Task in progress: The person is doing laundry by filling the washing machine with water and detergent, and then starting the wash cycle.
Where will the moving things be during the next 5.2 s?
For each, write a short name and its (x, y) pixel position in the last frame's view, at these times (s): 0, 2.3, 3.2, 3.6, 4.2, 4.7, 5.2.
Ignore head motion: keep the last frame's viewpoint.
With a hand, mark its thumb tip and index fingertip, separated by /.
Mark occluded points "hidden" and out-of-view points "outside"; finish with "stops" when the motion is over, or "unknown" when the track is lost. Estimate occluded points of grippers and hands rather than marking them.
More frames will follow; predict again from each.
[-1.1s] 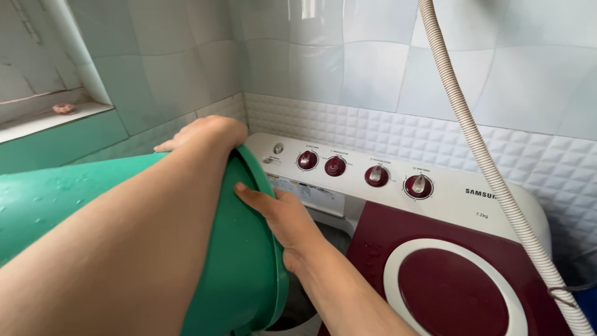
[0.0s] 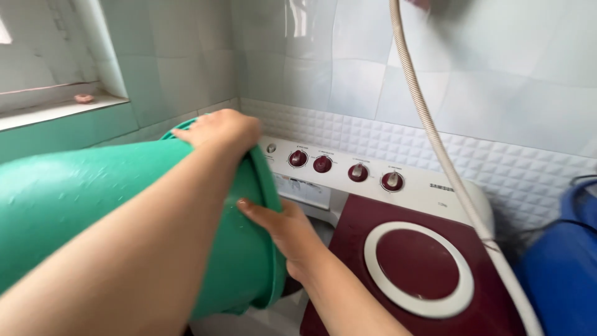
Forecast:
green plastic bucket: (154, 224) outside outside hidden hidden hidden hidden
left hand: (243, 130)/(227, 127) outside outside outside (186, 272)/(177, 261) (184, 233)/(182, 206) (191, 242)/(192, 211)
right hand: (245, 201)/(241, 204) outside outside outside (286, 232)/(291, 220) (288, 238)/(298, 234) (285, 242)/(297, 235)

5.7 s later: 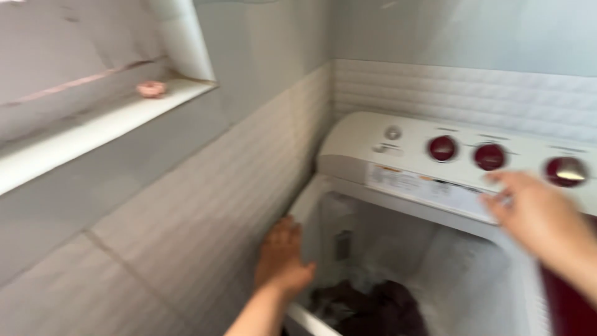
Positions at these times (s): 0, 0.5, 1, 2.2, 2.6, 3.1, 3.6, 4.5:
purple towel: (371, 309) (371, 309) (371, 309) (371, 309) (371, 309) (371, 309) (371, 309) (404, 306)
left hand: (312, 263)/(293, 225) (307, 268)/(293, 239) (306, 269)/(294, 241) (308, 264)/(300, 247) (308, 267)/(300, 251) (308, 265)/(300, 251) (309, 267)/(301, 253) (312, 271)/(308, 266)
right hand: (483, 201)/(489, 179) (454, 172)/(441, 137) (426, 155)/(446, 149) (494, 261)/(504, 256) (485, 266)/(500, 261) (490, 265)/(504, 261) (490, 268)/(504, 261) (384, 329)/(367, 322)

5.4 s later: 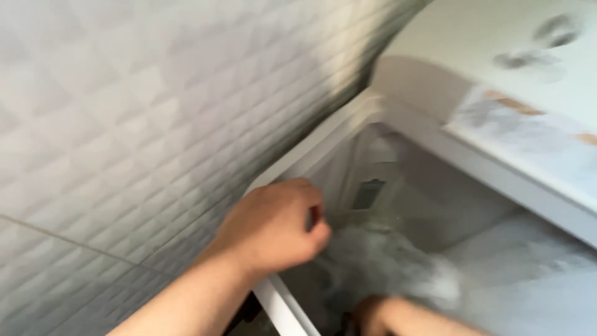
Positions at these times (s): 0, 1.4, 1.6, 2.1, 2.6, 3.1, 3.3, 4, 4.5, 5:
purple towel: (349, 326) (510, 217) (431, 217) (469, 222) (541, 331) (548, 265) (462, 284) (406, 296) outside outside
left hand: (322, 229)/(314, 226) (389, 144)/(364, 140) (388, 214)/(372, 212) (414, 287)/(412, 294) (372, 207)/(376, 222) (400, 34)/(397, 56) (418, 100)/(397, 110) (356, 173)/(352, 164) (436, 254)/(424, 234) outside/(429, 324)
right hand: outside/(356, 319) outside/(556, 178) (544, 171)/(501, 171) outside outside outside (579, 242)/(584, 242) (504, 253)/(503, 217) outside/(571, 329) outside

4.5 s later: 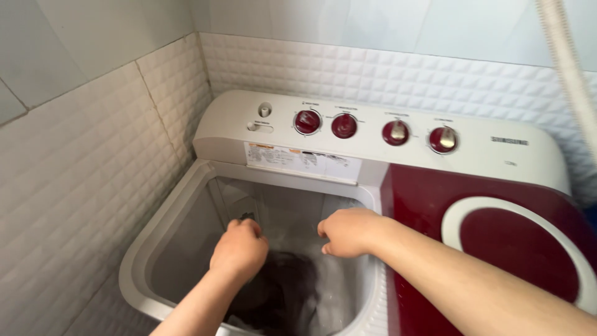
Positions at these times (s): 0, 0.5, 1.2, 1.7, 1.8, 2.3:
left hand: (260, 236)/(255, 229) (283, 283)/(272, 276) (279, 278)/(271, 279) (308, 308)/(290, 302) (306, 305)/(291, 303) (301, 302)/(292, 299)
right hand: (327, 252)/(325, 236) (360, 265)/(361, 259) (369, 261)/(364, 266) (365, 261)/(364, 266) (365, 259)/(365, 264) (365, 249)/(359, 244)

